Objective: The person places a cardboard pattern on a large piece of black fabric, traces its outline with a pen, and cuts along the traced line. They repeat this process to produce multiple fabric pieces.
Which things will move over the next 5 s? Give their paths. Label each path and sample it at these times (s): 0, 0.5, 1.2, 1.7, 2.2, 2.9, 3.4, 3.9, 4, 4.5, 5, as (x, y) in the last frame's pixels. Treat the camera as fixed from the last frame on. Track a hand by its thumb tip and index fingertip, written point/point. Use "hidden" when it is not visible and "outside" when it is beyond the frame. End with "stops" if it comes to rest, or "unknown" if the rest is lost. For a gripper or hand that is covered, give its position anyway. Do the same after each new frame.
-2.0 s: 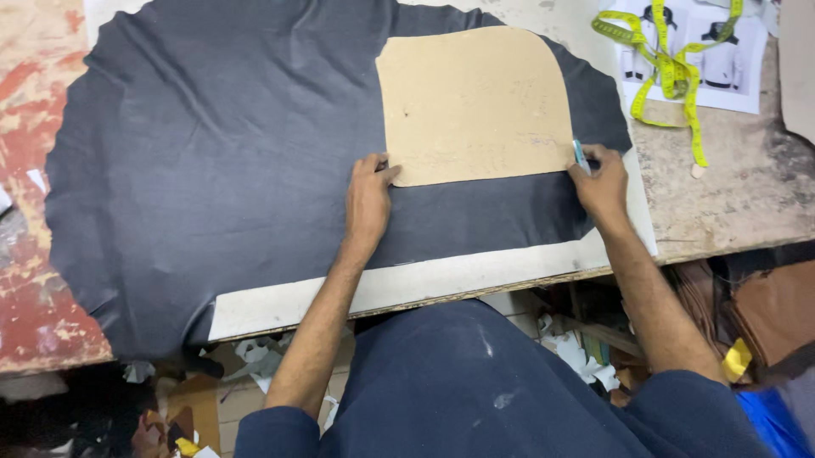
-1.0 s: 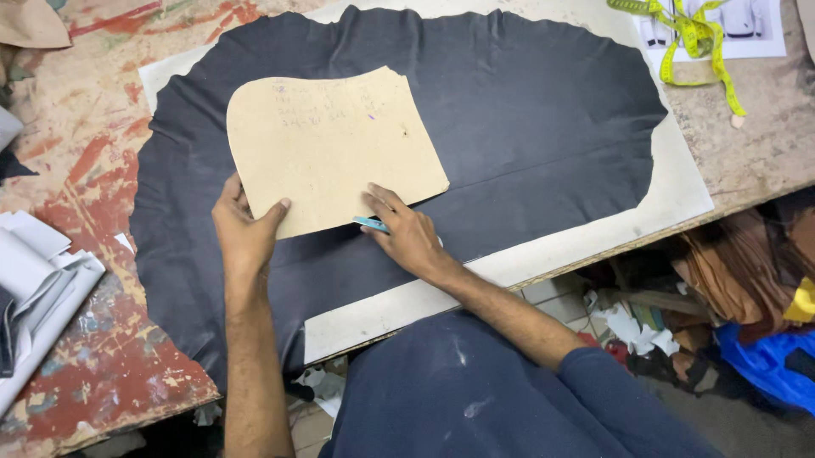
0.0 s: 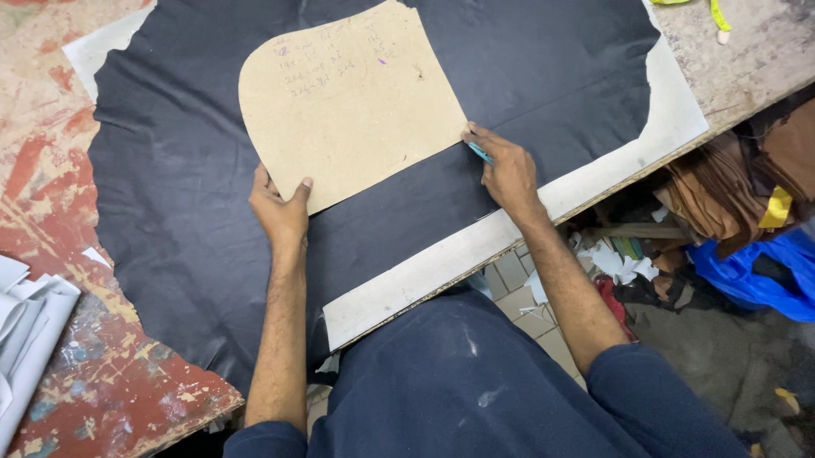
tan cardboard pattern: (349, 104) (360, 99) (367, 102) (369, 101) (374, 100) (373, 103) (382, 96) stops
teal pen-like cutting knife: (480, 153) (486, 146) (496, 148) (498, 146) (501, 147) (478, 154) (385, 183) (389, 176) (412, 170) (545, 106) (469, 168)
left hand: (308, 180)/(276, 154) (310, 184)/(267, 157) (317, 183)/(274, 155) (319, 183)/(276, 156) (322, 183)/(279, 156) (322, 186)/(315, 152) (325, 186)/(318, 154) (324, 186)/(319, 155) (324, 187)/(319, 155) (323, 188)/(320, 157) (310, 180)/(319, 151)
right hand: (488, 150)/(465, 131) (493, 143)/(470, 131) (498, 146)/(477, 131) (501, 145)/(480, 131) (503, 148)/(482, 131) (475, 162)/(468, 139) (341, 209)/(325, 206) (346, 208)/(336, 205) (369, 200)/(356, 196) (500, 130)/(486, 131) (489, 192)/(462, 171)

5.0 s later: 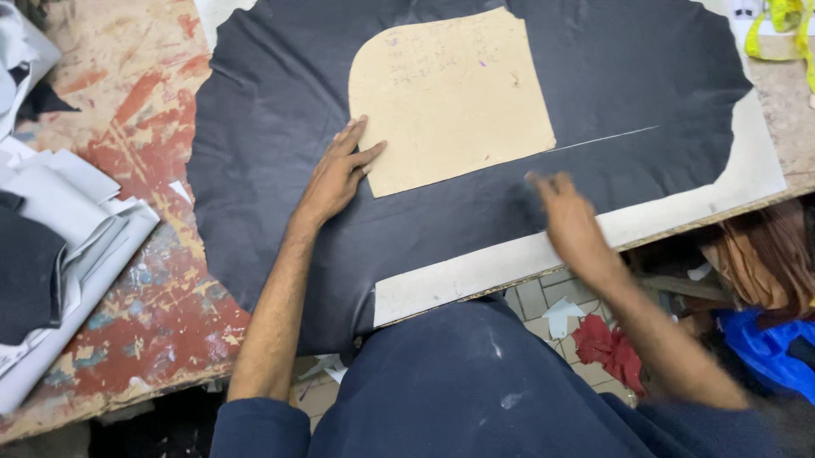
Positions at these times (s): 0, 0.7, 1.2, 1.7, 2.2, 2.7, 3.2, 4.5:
long black leather strip: hidden hidden (551, 191) (558, 193) (600, 203) (605, 195) (592, 201) (680, 71)
teal pen-like cutting knife: (535, 182) (395, 209) (421, 289) (708, 161) (754, 138) outside (812, 78) hidden
left hand: (375, 168)/(389, 142) (406, 190)/(395, 137) (405, 196)/(390, 140) (431, 209)/(415, 203) (443, 243)/(435, 235) (661, 162)/(650, 122) (751, 148)/(733, 138) (502, 233)/(484, 226)
right hand: (552, 209)/(527, 183) (396, 220)/(398, 203) (423, 304)/(418, 283) (677, 160)/(703, 148) (735, 143)/(754, 131) (792, 109)/outside (799, 79)/(809, 79) outside

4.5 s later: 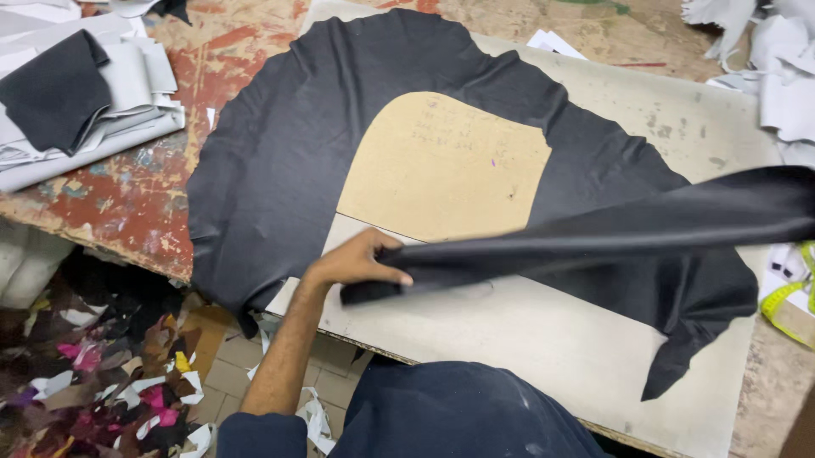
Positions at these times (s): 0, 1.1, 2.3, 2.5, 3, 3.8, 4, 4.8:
long black leather strip: (586, 235) (424, 62) (411, 114) (417, 112) (421, 109) (409, 111) (408, 109) (426, 105)
teal pen-like cutting knife: hidden outside (552, 132) (556, 131) (561, 130) (448, 88) (436, 70) (440, 73)
left hand: (408, 287)/(403, 275) (271, 142)/(263, 130) (410, 83)/(402, 76) (414, 85)/(408, 81) (423, 80)/(415, 76) (420, 83)/(414, 75) (421, 80)/(416, 72) (336, 111)/(328, 108)
right hand: (746, 186)/(736, 167) outside (537, 131)/(546, 137) (540, 130)/(551, 135) (546, 130)/(554, 136) (442, 91)/(444, 80) (424, 79)/(431, 71) (432, 81)/(437, 70)

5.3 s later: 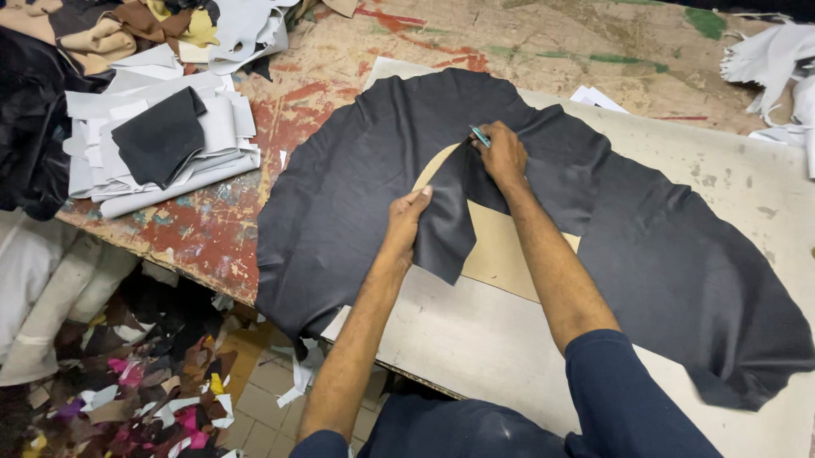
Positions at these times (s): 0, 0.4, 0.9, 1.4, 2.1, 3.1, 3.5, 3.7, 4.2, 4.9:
tan cardboard pattern: (497, 235) (497, 235) (497, 235) (497, 235) (497, 235) (497, 235) (497, 235) (497, 235) (512, 212) (635, 261)
large black leather hide: (376, 184) (376, 184) (376, 184) (376, 184) (376, 184) (376, 184) (376, 184) (376, 184) (376, 184) (538, 217)
long black leather strip: (461, 184) (467, 188) (486, 192) (485, 183) (430, 239) (328, 163) (211, 130) (211, 130) (211, 130) hidden
teal pen-like cutting knife: (480, 136) (479, 140) (491, 137) (490, 131) (458, 182) (533, 248) (544, 267) (539, 273) (555, 294) (771, 437)
left hand: (425, 197)/(438, 206) (410, 226)/(408, 237) (403, 250)/(400, 255) (416, 260)/(397, 259) (268, 261)/(268, 266) (227, 131)/(212, 121) (143, 137)/(80, 106) (295, 194)/(289, 176) (430, 229)/(410, 204) (560, 286)/(545, 252)
right hand: (473, 142)/(474, 137) (472, 146)/(480, 141) (479, 146)/(488, 143) (481, 142)/(489, 139) (441, 189)/(444, 183) (507, 260)/(554, 220) (520, 277)/(563, 240) (519, 274)/(559, 241) (538, 293)/(556, 266) (765, 437)/(759, 417)

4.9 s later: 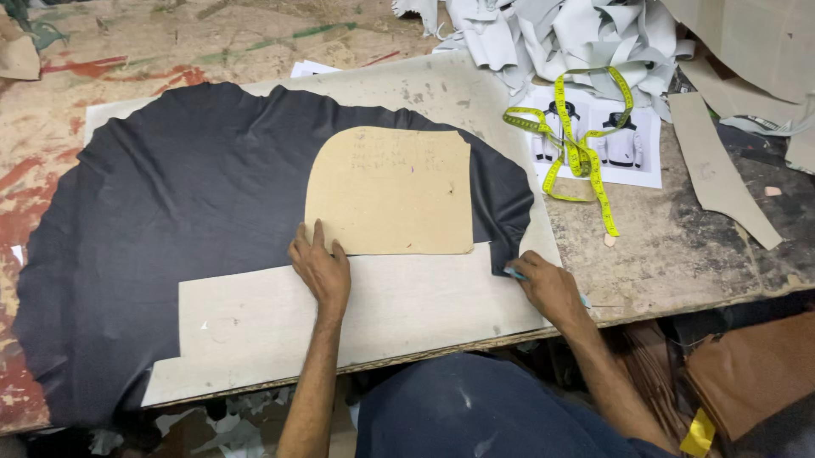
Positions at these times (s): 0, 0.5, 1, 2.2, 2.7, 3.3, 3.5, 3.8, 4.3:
large black leather hide: (261, 197) (267, 190) (269, 188) (268, 181) (256, 187) (244, 189) (249, 197) (249, 192) (252, 191)
teal pen-like cutting knife: (520, 275) (570, 226) (577, 253) stops
left hand: (346, 243)/(318, 221) (388, 255)/(331, 224) (393, 255)/(334, 228) (484, 197)/(458, 157) (483, 198)/(455, 155) (482, 196)/(455, 154) stops
right hand: (518, 277)/(511, 264) (560, 234)/(576, 210) (518, 205)/(532, 195) (493, 158)/(499, 141) (465, 124)/(473, 126) (426, 116)/(430, 98) (406, 119)/(412, 107) (400, 118)/(407, 103) (397, 103)/(406, 97)

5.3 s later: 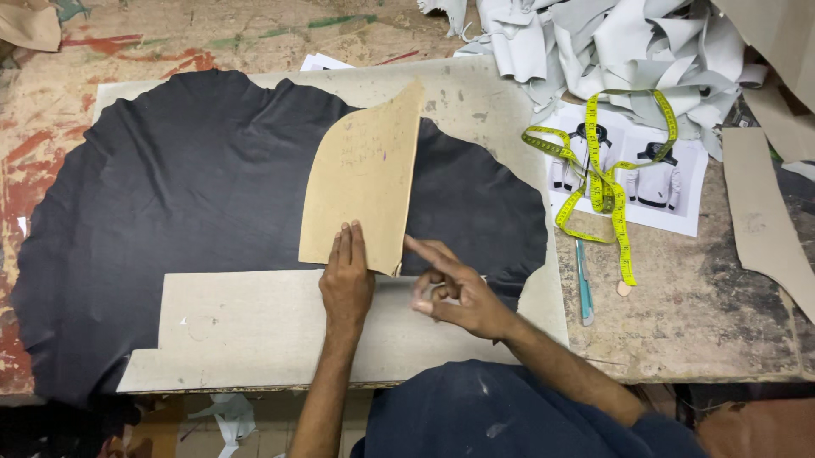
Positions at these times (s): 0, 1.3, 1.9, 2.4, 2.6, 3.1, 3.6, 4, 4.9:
tan cardboard pattern: (363, 184) (404, 202) (402, 204) (403, 200) (403, 202) (401, 203) stops
left hand: (361, 253)/(347, 219) (318, 268)/(320, 252) (318, 266)/(319, 254) (323, 265)/(323, 254) (323, 265)/(322, 255) (319, 267)/(320, 257) (312, 268)/(317, 258) (314, 265)/(307, 245) (311, 266)/(315, 257)
right hand: (425, 298)/(416, 242) (485, 259)/(491, 229) (493, 258)/(489, 236) (483, 273)/(490, 238) (480, 283)/(489, 240) (477, 282)/(486, 238) stops

